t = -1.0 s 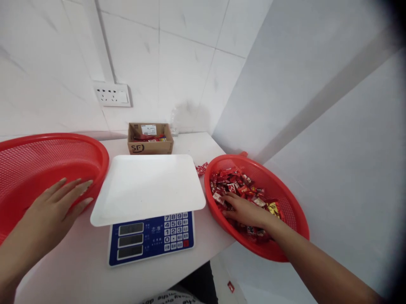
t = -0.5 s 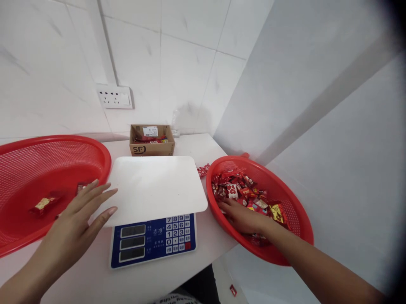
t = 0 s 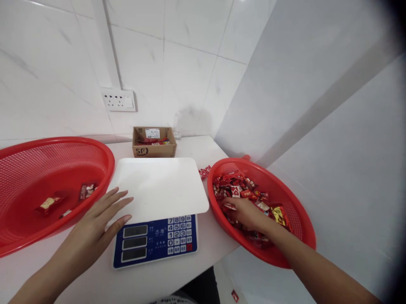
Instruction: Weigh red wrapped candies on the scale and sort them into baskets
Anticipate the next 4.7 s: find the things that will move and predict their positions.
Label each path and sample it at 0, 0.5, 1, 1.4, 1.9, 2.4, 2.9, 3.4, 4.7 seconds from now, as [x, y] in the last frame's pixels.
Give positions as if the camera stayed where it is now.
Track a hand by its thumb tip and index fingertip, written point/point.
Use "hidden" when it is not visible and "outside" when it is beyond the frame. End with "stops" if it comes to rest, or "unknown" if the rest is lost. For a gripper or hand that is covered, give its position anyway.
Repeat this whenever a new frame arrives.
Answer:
red candy with white lettering: hidden [193, 188] [132, 204] [136, 189] [143, 182] [148, 177] stops
dark red candy with white heart: hidden hidden [160, 186] [174, 185] [171, 190] [173, 188] stops
flat red candy with white label: hidden [192, 212] [166, 208] [151, 205] [136, 203] [128, 194] stops
red and white patterned candy: hidden [219, 195] [163, 204] [158, 203] [156, 208] [160, 208] [152, 209] stops
left hand: [127, 216]/[132, 199] [158, 216]/[162, 192] [145, 193]/[152, 185] [144, 190]/[141, 176] [148, 203]/[150, 185] [165, 220]/[169, 198] [159, 234]/[165, 209] [155, 236]/[161, 210] [161, 240]/[158, 251]
right hand: [230, 210]/[219, 205] [200, 195]/[201, 180] [159, 203]/[152, 188] [167, 196]/[166, 178] [170, 200]/[168, 184] [176, 211]/[170, 197] [232, 224]/[226, 217] [231, 228]/[224, 222] [176, 237]/[165, 223]

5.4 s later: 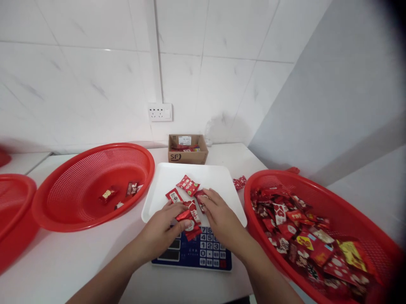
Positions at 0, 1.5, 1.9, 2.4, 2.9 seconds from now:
dark red candy with white heart: [201, 200] [212, 199] stops
red candy with round logo: [188, 223] [192, 192] stops
left hand: [190, 220]/[195, 216] [206, 230]/[204, 208] [211, 227]/[210, 201] [186, 217]/[192, 201] [178, 222]/[184, 209]
right hand: [205, 206]/[194, 196] [249, 228]/[243, 213] [248, 229]/[242, 213] [277, 246]/[266, 231] [278, 253]/[265, 243]

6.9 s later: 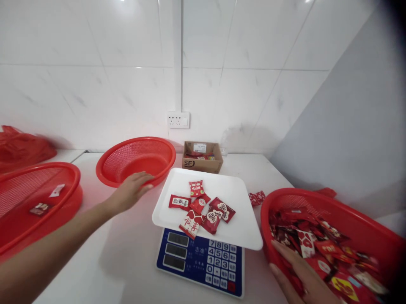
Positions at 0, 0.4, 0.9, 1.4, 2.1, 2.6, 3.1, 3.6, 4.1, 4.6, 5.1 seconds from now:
red candy with white lettering: [197, 187] [197, 187] [197, 187] [197, 187] [186, 191] [174, 186] [160, 181] [146, 175] [146, 175] hidden hidden
dark red candy with white heart: [223, 209] [223, 209] [223, 209] [223, 209] [223, 209] [223, 209] [223, 209] [237, 232] [226, 241] hidden hidden
red and white patterned candy: [192, 224] [198, 225] [195, 227] [157, 162] [158, 169] stops
red candy with round logo: [200, 203] [200, 203] [200, 203] [200, 203] [193, 215] [191, 220] hidden hidden hidden hidden hidden
left hand: [153, 185]/[154, 178] [207, 238]/[201, 203] [199, 233]/[203, 219] [160, 167]/[161, 165] [202, 233]/[204, 204] [188, 226]/[191, 222] [167, 155]/[163, 154] [236, 261]/[243, 227] [216, 243]/[225, 240] [170, 155]/[168, 157] [169, 167]/[167, 157]

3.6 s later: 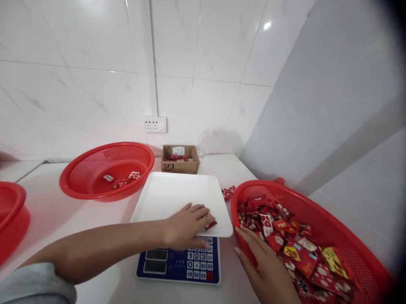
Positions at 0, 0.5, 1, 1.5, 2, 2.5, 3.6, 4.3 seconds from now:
dark red candy with white heart: [211, 224] [201, 235] hidden hidden hidden hidden hidden hidden
red candy with white circle motifs: hidden hidden hidden hidden hidden hidden [224, 208] [183, 194]
left hand: [211, 251]/[216, 219] [193, 238]/[201, 234] [146, 159]/[145, 162] [146, 172]/[144, 162] [173, 203]/[175, 184] [180, 216]/[184, 202] [181, 214]/[190, 202] [171, 186]/[175, 200]
right hand: [239, 247]/[234, 231] [238, 247]/[234, 230] [237, 249]/[234, 230] [240, 244]/[236, 226] [250, 262]/[246, 234] [246, 235]/[231, 217] [223, 207]/[222, 207] [178, 203]/[185, 183]

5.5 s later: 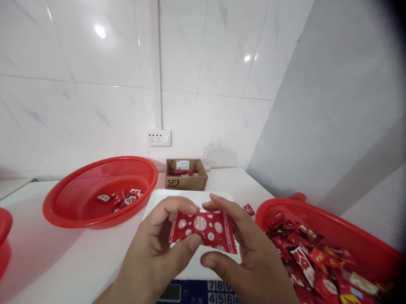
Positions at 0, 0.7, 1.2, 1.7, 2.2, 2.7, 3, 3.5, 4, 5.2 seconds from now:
red candy with white circle motifs: [203, 229] [210, 229] [209, 233] [210, 237] [203, 233] [203, 235] [206, 240] [208, 238] [206, 244] [205, 247]
left hand: [201, 232]/[194, 215] [207, 242]/[198, 210] [189, 229]/[195, 225] [187, 234]/[194, 231] [204, 236]/[195, 214] [201, 243]/[200, 225] [207, 247]/[206, 229] [204, 243]/[207, 231] [204, 246]/[203, 233] [198, 245]/[196, 234]
right hand: [199, 249]/[206, 200] [223, 225]/[220, 226] [229, 235]/[227, 230] [237, 239]/[234, 232] [220, 252]/[217, 220] [220, 242]/[220, 228] [216, 245]/[219, 229] [220, 243]/[223, 231] [219, 245]/[219, 237] [220, 245]/[219, 240]

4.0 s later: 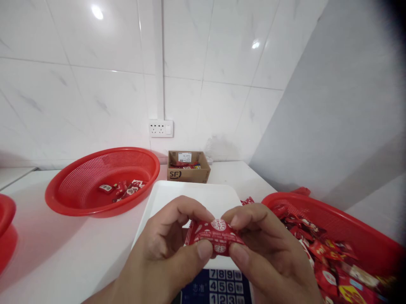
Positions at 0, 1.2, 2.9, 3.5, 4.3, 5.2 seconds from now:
red candy with white circle motifs: [216, 236] [215, 240] [218, 248] [222, 235] [221, 241] [227, 239]
left hand: [214, 239]/[211, 225] [208, 238]/[206, 226] [204, 241]/[213, 240] [218, 254]/[204, 205] [215, 251]/[204, 214] [216, 252]/[204, 219]

